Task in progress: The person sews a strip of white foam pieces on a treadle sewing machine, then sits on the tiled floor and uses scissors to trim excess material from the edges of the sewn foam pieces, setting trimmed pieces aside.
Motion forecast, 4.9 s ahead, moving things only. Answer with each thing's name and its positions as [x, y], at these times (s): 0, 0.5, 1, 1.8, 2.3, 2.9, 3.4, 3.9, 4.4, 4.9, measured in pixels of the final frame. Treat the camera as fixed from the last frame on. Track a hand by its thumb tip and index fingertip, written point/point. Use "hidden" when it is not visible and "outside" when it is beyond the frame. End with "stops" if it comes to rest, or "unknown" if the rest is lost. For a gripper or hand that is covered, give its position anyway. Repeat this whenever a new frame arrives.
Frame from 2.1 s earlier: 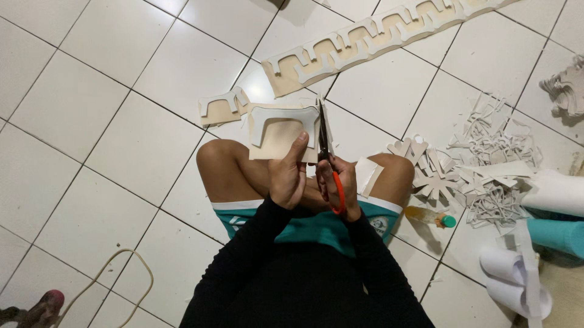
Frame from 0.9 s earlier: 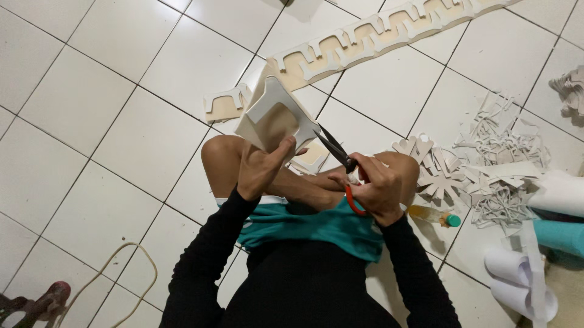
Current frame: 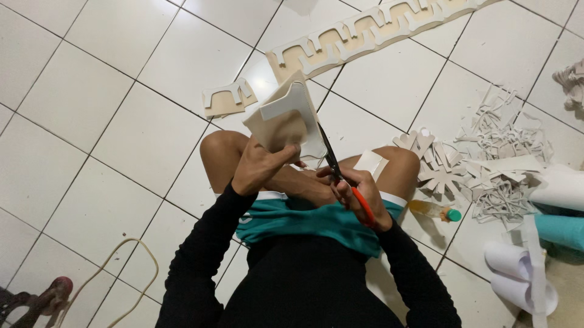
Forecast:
orange-handled scissors: [339, 175] [339, 179] [337, 175] [345, 187] [347, 181] [350, 177] [340, 180] [338, 173] [343, 174] [332, 178]
white U-shaped foam piece on beige backing: [287, 120] [301, 139] [300, 155] [280, 174] [275, 176] [265, 134] [258, 136] [288, 169] [277, 148] [210, 91]
left hand: [295, 147]/[294, 121] [310, 166]/[310, 154] [303, 132]/[304, 123] [299, 160]/[309, 115] [297, 162]/[305, 120] [290, 146]/[289, 141] [284, 153]/[289, 144] [292, 146]/[287, 131] [281, 140]/[277, 128] [187, 76]/[163, 73]
right hand: [341, 184]/[321, 178] [340, 184]/[323, 189] [332, 184]/[324, 181] [339, 192]/[328, 193] [331, 192]/[343, 182] [331, 186]/[344, 168] [319, 195]/[337, 179] [318, 184]/[340, 167] [328, 181]/[337, 174] [321, 182]/[325, 184]

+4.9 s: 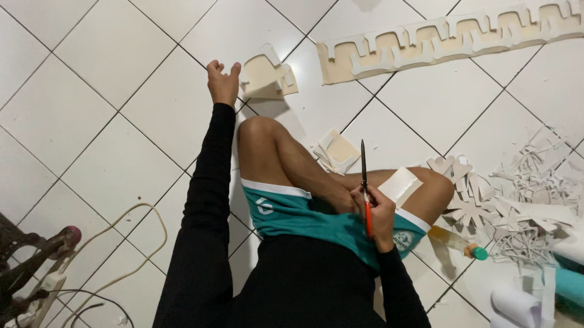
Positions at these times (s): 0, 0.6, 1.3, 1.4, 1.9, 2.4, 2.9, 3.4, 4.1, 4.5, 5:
orange-handled scissors: [366, 189] [411, 207] [368, 183] [366, 181] [387, 179] [383, 184] [383, 195] [379, 195] [380, 200] [383, 195] [385, 200]
white U-shaped foam piece on beige backing: [261, 73] [273, 80] stops
white U-shaped foam piece on beige backing: [337, 151] [342, 154] [347, 100] [346, 101] [343, 113] [340, 123] [341, 116] [341, 124] [355, 160] [357, 178] [337, 177]
left hand: [241, 52]/[216, 44] [332, 142]/[327, 129] [354, 120]/[355, 116] [353, 124]/[353, 119] [356, 132]/[359, 124] [354, 140]/[363, 131] [351, 145]/[351, 126] [358, 161]/[355, 147] [358, 139]/[364, 115] [366, 152]/[370, 139] [356, 161]/[366, 134]
right hand: [353, 190]/[356, 193] [401, 199]/[399, 201] [364, 182]/[355, 182] [362, 179]/[352, 180] [388, 180]/[367, 175] [386, 188]/[362, 184] [381, 200]/[366, 190] [381, 204]/[362, 199] [376, 203]/[365, 207] [380, 195]/[366, 179] [383, 205]/[369, 205]

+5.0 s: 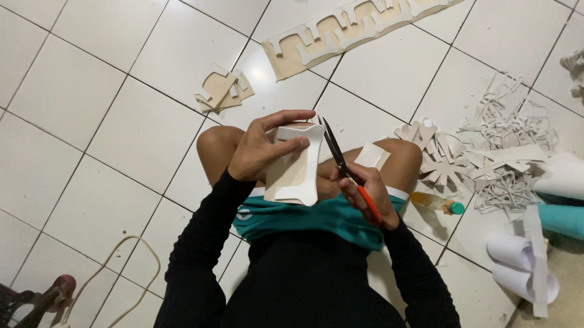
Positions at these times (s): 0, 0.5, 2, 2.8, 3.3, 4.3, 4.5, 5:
orange-handled scissors: [347, 175] [337, 166] [372, 156] [346, 129] [442, 105] outside [541, 90] [362, 190]
white U-shaped foam piece on beige backing: [294, 164] [209, 81] [219, 91] stops
long beige strip of white foam pieces: [351, 27] [351, 27] [447, 16] [395, 83] [374, 100] [455, 93] [440, 124] [428, 113]
left hand: [305, 145]/[310, 116] [190, 75]/[183, 71] [367, 114]/[361, 104] [317, 116]/[317, 113] [338, 134]/[343, 125] [326, 152]/[331, 151] [329, 157]/[329, 148] [330, 124]/[327, 115]
right hand: [342, 180]/[336, 184] [335, 165]/[328, 177] [372, 146]/[362, 155] [342, 102]/[347, 106] [426, 93]/[431, 97] outside [529, 76]/[552, 80] [358, 189]/[353, 191]

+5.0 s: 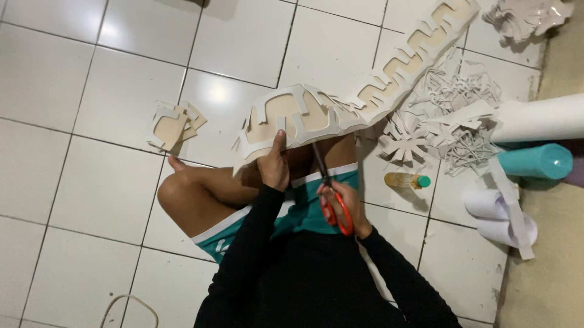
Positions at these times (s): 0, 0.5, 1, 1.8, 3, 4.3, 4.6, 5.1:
orange-handled scissors: [328, 187] [305, 168] [306, 171] [328, 149] [292, 177] [264, 170] [276, 154] [272, 188]
long beige strip of white foam pieces: [356, 105] [348, 112] [333, 110] [324, 130] [255, 133] [150, 189] [201, 148] [255, 108]
left hand: [280, 132]/[276, 124] [284, 144]/[288, 147] [261, 137]/[268, 136] [269, 144]/[265, 110] [230, 146]/[233, 139] [181, 157]/[184, 151] [179, 150]/[178, 145] [213, 150]/[208, 143]
right hand: [324, 187]/[321, 190] [301, 167]/[297, 174] [306, 170]/[301, 182] [325, 158]/[333, 161] [280, 180]/[282, 185] [260, 179]/[269, 178] [269, 166]/[275, 161] [269, 192]/[268, 199]

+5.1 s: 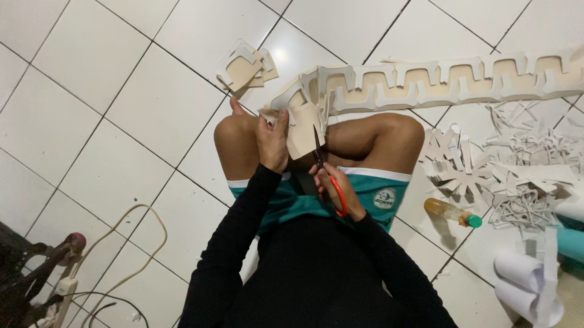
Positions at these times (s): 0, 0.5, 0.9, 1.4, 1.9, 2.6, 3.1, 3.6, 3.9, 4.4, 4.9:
orange-handled scissors: [323, 169] [329, 170] [361, 178] [379, 157] [358, 137] [338, 158] [344, 155] [347, 160] [348, 158] [351, 165] [354, 165]
white U-shaped foam piece on beige backing: hidden hidden [319, 135] [332, 161] [296, 127] [282, 117] [294, 122] [289, 114] [288, 109] [304, 111] [318, 129]
left hand: [284, 110]/[281, 101] [297, 126]/[295, 123] [316, 158]/[320, 127] [327, 155]/[332, 143] [312, 113]/[317, 103] [302, 102]/[307, 104] [313, 115]/[317, 107] [316, 117]/[314, 110] [318, 123]/[315, 119] [320, 129]/[316, 114] [329, 133]/[327, 124]
right hand: [320, 172]/[313, 177] [324, 170]/[324, 182] [362, 170]/[350, 181] [362, 155]/[364, 152] [339, 139]/[347, 131] [329, 160]/[330, 165] [342, 157]/[335, 166] [344, 166]/[335, 165] [344, 163]/[338, 169] [349, 169]/[343, 177] [349, 165]/[339, 176]

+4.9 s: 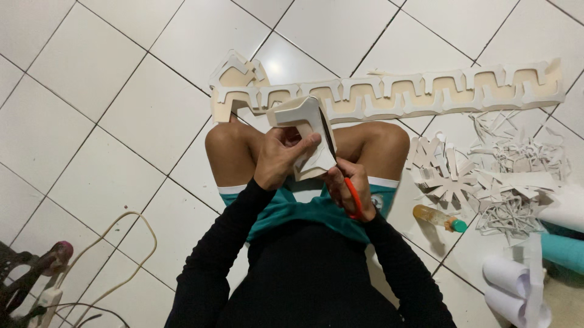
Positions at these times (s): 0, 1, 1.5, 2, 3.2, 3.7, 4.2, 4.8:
orange-handled scissors: [339, 169] [340, 166] [355, 163] [331, 176] [367, 194] [362, 171] [359, 172] [368, 169]
long beige strip of white foam pieces: [391, 96] [391, 96] [391, 96] [369, 87] [443, 100] [426, 125] [421, 120] [417, 120]
white U-shaped foam piece on beige backing: [306, 135] [296, 149] [229, 66] [236, 74] stops
left hand: [315, 138]/[314, 130] [303, 132]/[306, 117] [214, 66]/[206, 62] [255, 83]/[240, 84] [375, 116]/[377, 112] [351, 142]/[355, 146] [329, 129]/[331, 125] [325, 132]/[323, 129]
right hand: [334, 168]/[325, 179] [337, 168]/[328, 176] [354, 162]/[343, 173] [326, 174]/[322, 182] [365, 189]/[353, 188] [363, 169]/[350, 178] [361, 171]/[346, 177] [367, 171]/[359, 179]

